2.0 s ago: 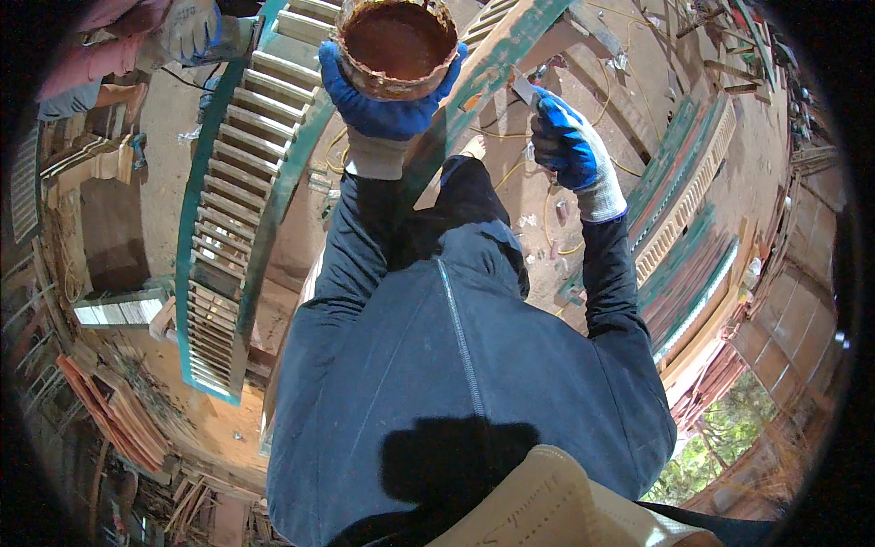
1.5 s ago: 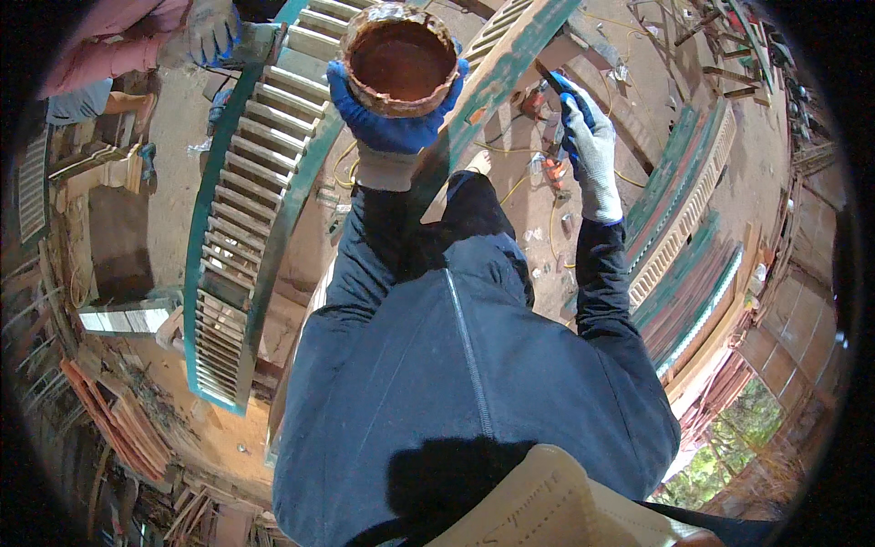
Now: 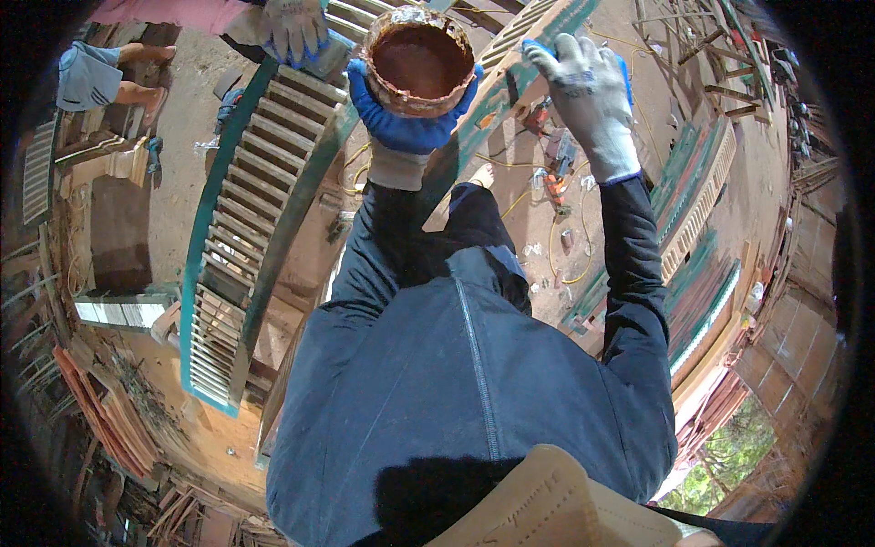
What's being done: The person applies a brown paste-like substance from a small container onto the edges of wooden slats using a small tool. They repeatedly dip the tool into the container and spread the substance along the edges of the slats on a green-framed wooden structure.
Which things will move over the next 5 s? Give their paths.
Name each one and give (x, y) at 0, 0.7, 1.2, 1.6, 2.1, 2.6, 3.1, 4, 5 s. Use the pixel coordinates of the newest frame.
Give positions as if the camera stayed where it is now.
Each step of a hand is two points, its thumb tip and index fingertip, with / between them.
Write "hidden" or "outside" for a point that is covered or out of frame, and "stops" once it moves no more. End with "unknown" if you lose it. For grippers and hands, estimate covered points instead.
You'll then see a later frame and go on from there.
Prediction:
small round container of brown paste: (417, 63) (428, 64) (435, 91) (437, 86) (449, 81) (443, 69) (412, 65) stops
narrow metal putty knife: (525, 75) (505, 31) (497, 48) (490, 62) (480, 81) (550, 72) (499, 114) (492, 124) (494, 116)
left hand: (340, 75)/(415, 34) (349, 71)/(421, 38) (382, 73)/(437, 44) (351, 79)/(425, 42) (359, 71)/(433, 42) (360, 65)/(422, 39) (330, 76)/(388, 28) (329, 78)/(389, 32) (332, 77)/(398, 33)
right hand: (551, 67)/(532, 48) (554, 52)/(536, 31) (489, 104)/(483, 83) (478, 92)/(477, 77) (519, 76)/(510, 71) (571, 80)/(549, 74) (543, 137)/(511, 110) (527, 143)/(521, 135) (538, 132)/(520, 123)

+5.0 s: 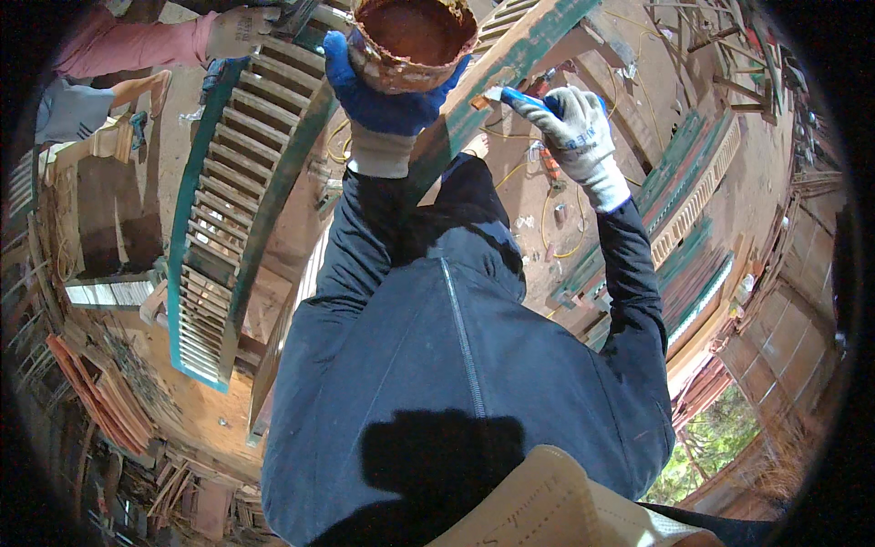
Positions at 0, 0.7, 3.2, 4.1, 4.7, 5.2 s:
small round container of brown paste: (412, 41) (413, 41) (382, 46) stops
narrow metal putty knife: (496, 96) (507, 111) (484, 122) (484, 114) (485, 112) (491, 122)
left hand: (317, 50)/(393, 1) (320, 45)/outside (291, 67)/(353, 11) (295, 66)/(356, 11) (295, 58)/(344, 10) (293, 60)/(346, 10)
right hand: (543, 116)/(524, 106) (541, 138)/(518, 124) (498, 172)/(486, 126) (494, 169)/(495, 117) (502, 169)/(490, 115) (509, 176)/(497, 127)

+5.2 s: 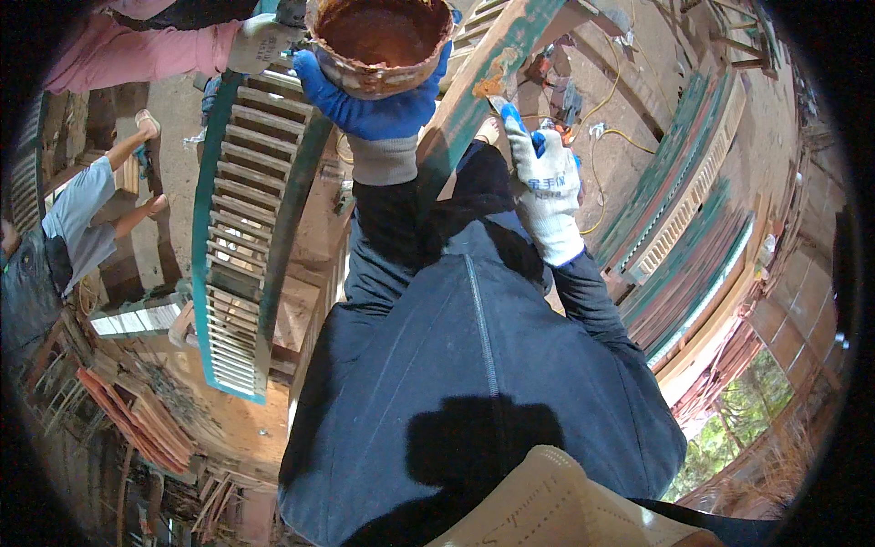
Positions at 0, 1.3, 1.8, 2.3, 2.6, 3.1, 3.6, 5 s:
small round container of brown paste: (379, 42) (383, 44) (420, 65) (428, 75) (439, 61) (437, 56) (406, 39) (335, 42)
narrow metal putty knife: (500, 105) (528, 92) (503, 81) (486, 93) (478, 98) (519, 64) (509, 73) (480, 64)
left hand: (287, 69)/(333, 11) (291, 68)/(333, 9) (310, 66)/(369, 14) (301, 78)/(401, 6) (340, 65)/(402, 5) (330, 60)/(390, 11) (311, 54)/(360, 3) (274, 53)/(324, 9)
right hand: (526, 158)/(507, 110) (547, 118)/(541, 86) (560, 97)/(556, 71) (495, 99)/(490, 81) (508, 83)/(502, 67) (559, 66)/(536, 54) (538, 93)/(522, 69) (507, 88)/(484, 68)

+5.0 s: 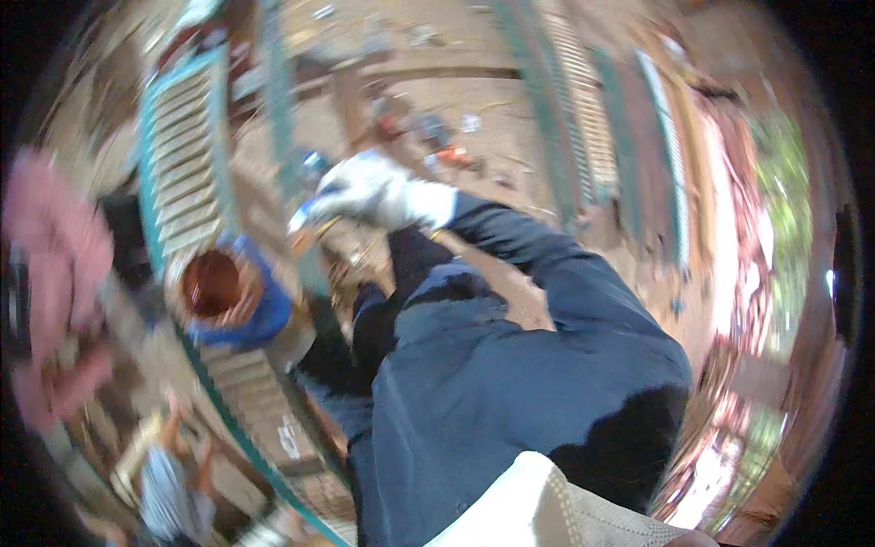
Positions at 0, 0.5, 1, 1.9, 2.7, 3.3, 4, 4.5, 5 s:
small round container of brown paste: (213, 287) (236, 260) (240, 254) (238, 256) (242, 249) (241, 250) (236, 253) stops
narrow metal putty knife: (299, 223) (314, 220) (312, 217) (325, 206) (322, 229) (333, 220) (335, 195) (319, 205) (315, 213)
left hand: (187, 325)/(190, 269) (205, 321)/(204, 255) (205, 318)/(205, 249) (208, 311)/(198, 258) (211, 309)/(210, 248) (207, 309)/(201, 252) (204, 314)/(203, 248) (206, 309)/(197, 258) (203, 313)/(199, 250)
right hand: (331, 218)/(303, 223) (352, 207)/(319, 216) (350, 204)/(313, 217) (362, 196)/(341, 200) (358, 209)/(328, 225) (369, 205)/(343, 216) (375, 180)/(346, 186) (356, 202)/(331, 198) (351, 208)/(324, 208)

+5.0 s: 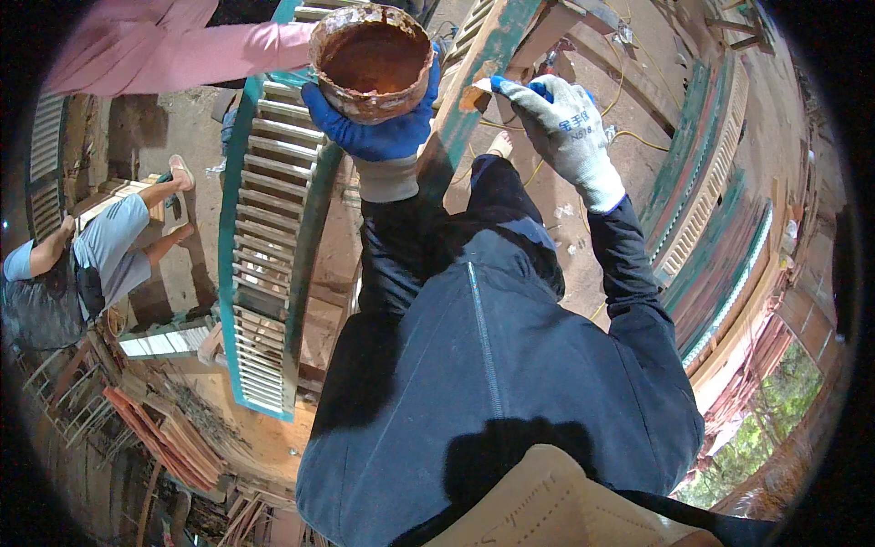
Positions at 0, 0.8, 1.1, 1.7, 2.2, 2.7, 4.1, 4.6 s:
small round container of brown paste: (372, 63) (374, 62) (374, 63) (372, 63) (369, 64) (354, 70) (432, 68) outside
narrow metal putty knife: (487, 85) (491, 84) (485, 98) (504, 89) (519, 79) (548, 81) hidden hidden
green-framed wooden louvered shutter: (453, 116) (453, 116) (453, 116) (453, 116) (453, 116) (453, 116) (460, 89) (558, 19)
left hand: (298, 94)/(344, 34) (308, 96)/(351, 39) (292, 105)/(350, 33) (295, 99)/(344, 33) (296, 92)/(343, 30) (290, 96)/(328, 48) (390, 75)/(439, 22) outside
right hand: (519, 107)/(502, 87) (523, 110)/(509, 94) (519, 120)/(494, 101) (537, 115)/(525, 99) (538, 112)/(529, 81) (555, 100)/(531, 86) outside outside

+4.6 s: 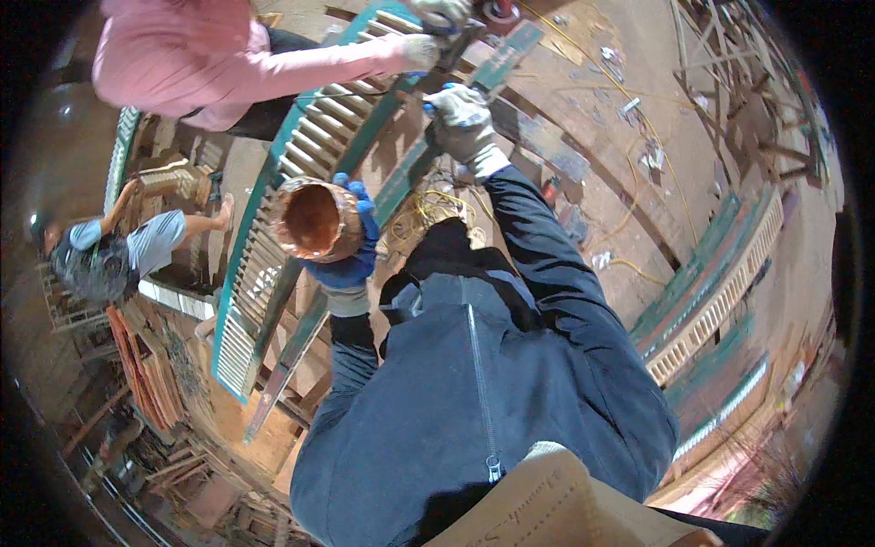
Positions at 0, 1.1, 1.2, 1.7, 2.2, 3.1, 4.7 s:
small round container of brown paste: (316, 220) (409, 287) (407, 276) (362, 139) (438, 71) (453, 58) (449, 54)
narrow metal putty knife: hidden hidden hidden hidden (491, 61) hidden (526, 61)
green-framed wooden louvered shutter: (344, 267) (369, 297) (370, 299) (406, 136) stops
left hand: (289, 220)/(332, 179) (390, 283)/(400, 240) (387, 274)/(408, 221) (326, 147)/(376, 105) (385, 56)/(436, 36) (406, 55)/(450, 35) (391, 48)/(434, 35)
right hand: (432, 108)/(428, 102) (413, 112)/(414, 107) (412, 114)/(411, 108) (494, 62)/(478, 60) (517, 57)/(499, 60) (480, 58)/(481, 48) (555, 82)/(538, 61)

